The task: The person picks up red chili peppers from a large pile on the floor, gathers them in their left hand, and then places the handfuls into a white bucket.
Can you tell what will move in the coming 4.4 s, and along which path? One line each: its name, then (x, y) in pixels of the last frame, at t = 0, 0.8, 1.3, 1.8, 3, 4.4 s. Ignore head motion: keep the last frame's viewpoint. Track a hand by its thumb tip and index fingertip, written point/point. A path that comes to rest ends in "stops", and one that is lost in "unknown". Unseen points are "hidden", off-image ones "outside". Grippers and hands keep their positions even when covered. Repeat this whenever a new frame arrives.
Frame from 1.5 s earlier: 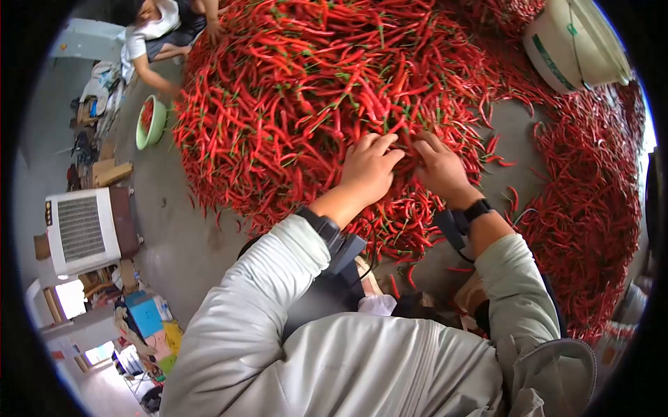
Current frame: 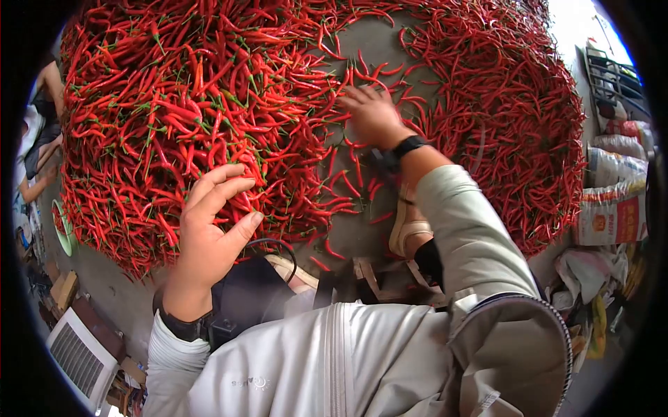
left hand: (254, 219)/(250, 182) (252, 212)/(248, 182) (260, 213)/(254, 181) (263, 212)/(256, 186) (230, 225)/(220, 195) (213, 222)/(210, 192)
right hand: (355, 118)/(342, 99) (411, 175)/(399, 168) (435, 87)/(438, 88) (439, 97)/(439, 92) (368, 140)/(376, 141) (322, 154)/(320, 147)

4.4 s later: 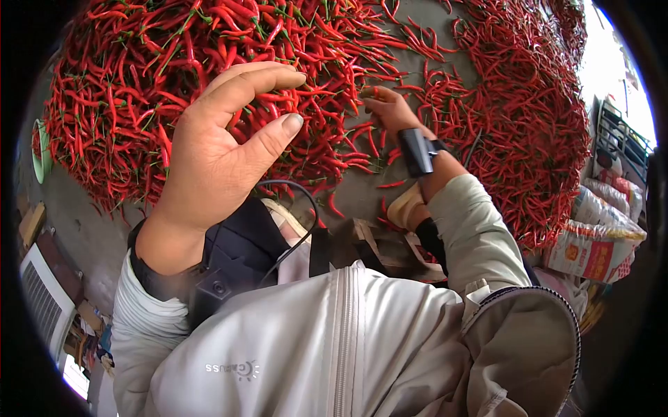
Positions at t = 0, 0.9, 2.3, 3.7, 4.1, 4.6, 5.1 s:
bunch of red chili peppers: hidden hidden hidden (406, 121) (360, 103) (346, 114) (326, 131)
left hand: (288, 119)/(298, 80) (321, 115)/(327, 82) (335, 118)/(345, 83) (349, 111)/(362, 78) (383, 111)/(341, 74) (319, 74)/(354, 80) (314, 36)/(334, 59)
right hand: (364, 102)/(361, 95) (328, 170)/(318, 163) (379, 137)/(378, 130) (413, 108)/(408, 117) (346, 104)/(345, 100) (317, 141)/(339, 83) (381, 163)/(383, 154)

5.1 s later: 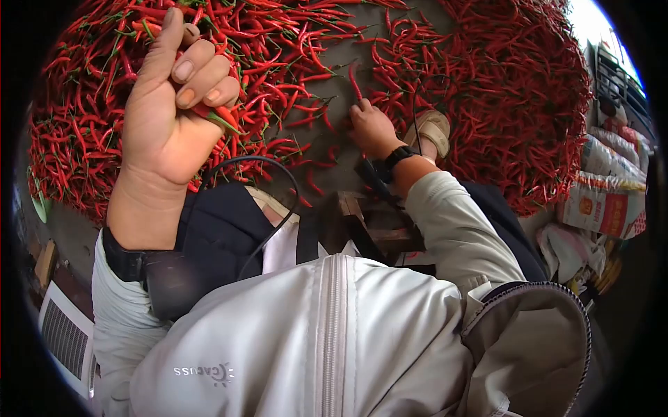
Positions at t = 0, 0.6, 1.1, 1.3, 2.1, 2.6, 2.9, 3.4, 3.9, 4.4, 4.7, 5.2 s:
bunch of red chili peppers: (212, 104) (256, 71) (206, 58) (195, 87) (189, 118) (193, 103) (226, 78) (220, 92) (172, 93) (163, 94) (153, 87) (149, 91)
left hand: (173, 17)/(191, 29) (284, 70)/(288, 58) (236, 46)/(250, 45) (206, 37)/(226, 33) (170, 37)/(181, 73) (186, 43)/(202, 48) (243, 65)/(258, 61) (215, 27)/(230, 24) (156, 27)/(176, 30) (150, 35)/(169, 35) (149, 41)/(165, 39) (152, 45)/(165, 44)
right hand: (354, 127)/(354, 117) (344, 69)/(339, 75) (328, 141)/(319, 131) (334, 155)/(327, 148) (377, 140)/(367, 131) (343, 133)/(346, 130) (282, 81)/(289, 71) (218, 79)/(231, 81) (385, 209)/(385, 208) (369, 192)/(368, 188) (372, 189)/(370, 185) (388, 94)/(387, 88)

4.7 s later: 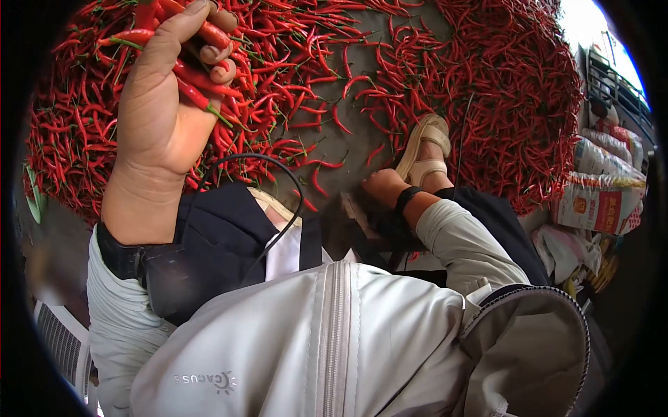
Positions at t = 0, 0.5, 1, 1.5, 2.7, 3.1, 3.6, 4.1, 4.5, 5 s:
bunch of red chili peppers: (188, 57) (184, 60) (204, 45) (169, 41) (154, 51) (179, 32) (139, 45) (106, 105) (104, 114) (131, 84)
left hand: (193, 10)/(209, 11) (195, 14)/(208, 16) (216, 11)/(225, 15) (168, 2)/(180, 4) (156, 15)/(166, 15) (185, 2)/outside (143, 14)/(154, 13) (98, 68)/(109, 63) (102, 75)/(112, 69) (136, 56)/(144, 55)
right hand: (374, 191)/(372, 187) (391, 97)/(390, 92) (372, 117)/(359, 100) (250, 70)/(245, 55) (421, 86)/(419, 75) (308, 25)/(296, 7) (406, 49)/(395, 30) (342, 103)/(335, 96) (382, 50)/(384, 44) (349, 14)/outside

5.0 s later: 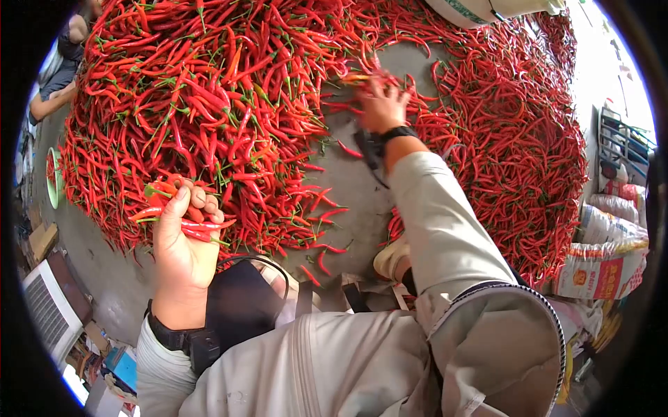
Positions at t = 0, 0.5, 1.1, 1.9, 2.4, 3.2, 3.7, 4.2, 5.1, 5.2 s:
bunch of red chili peppers: (179, 212) (182, 219) (185, 217) (211, 212) (244, 213) (225, 215) (229, 206) (241, 205) (225, 225) (227, 223)
left hand: (181, 189)/(186, 185) (179, 198)/(184, 191) (182, 195)/(187, 189) (221, 198)/(223, 187) (265, 214)/(266, 191) (235, 213)/(235, 194) (246, 197)/(242, 185) (245, 192)/(246, 181) (236, 212)/(235, 193) (238, 211)/(237, 191)
right hand: (367, 113)/(361, 92) (391, 108)/(387, 95) (395, 95)/(394, 81) (364, 138)/(364, 131) (275, 218)/(270, 205) (425, 86)/(441, 76) (336, 118)/(336, 109) (395, 102)/(406, 83) (493, 194)/(493, 184) (482, 182)/(481, 173)

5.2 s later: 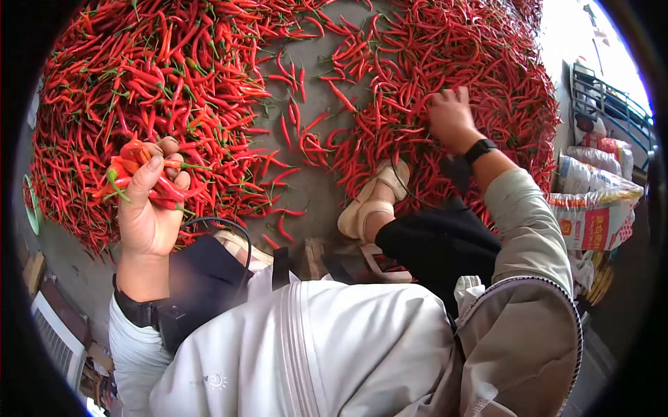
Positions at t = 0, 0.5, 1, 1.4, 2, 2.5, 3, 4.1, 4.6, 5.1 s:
bunch of red chili peppers: (145, 177) (147, 172) (147, 173) (150, 179) (141, 185) (149, 169) (135, 185) (116, 198) (125, 188) (126, 188)
left hand: (153, 162)/(153, 146) (155, 158)/(154, 142) (154, 157)/(153, 144) (157, 162)/(156, 153) (143, 168)/(142, 160) (158, 157)/(157, 153) (142, 171)/(139, 163) (121, 183)/(124, 177) (129, 173)/(128, 167) (133, 174)/(136, 170)
right hand: (437, 123)/(436, 114) (416, 117)/(410, 107) (338, 149)/(328, 140) (337, 149)/(335, 142) (428, 67)/(431, 48) (337, 81)/(328, 67) (459, 66)/(460, 60) (294, 56)/(284, 41) (232, 74)/(219, 44) (291, 74)/(290, 61)

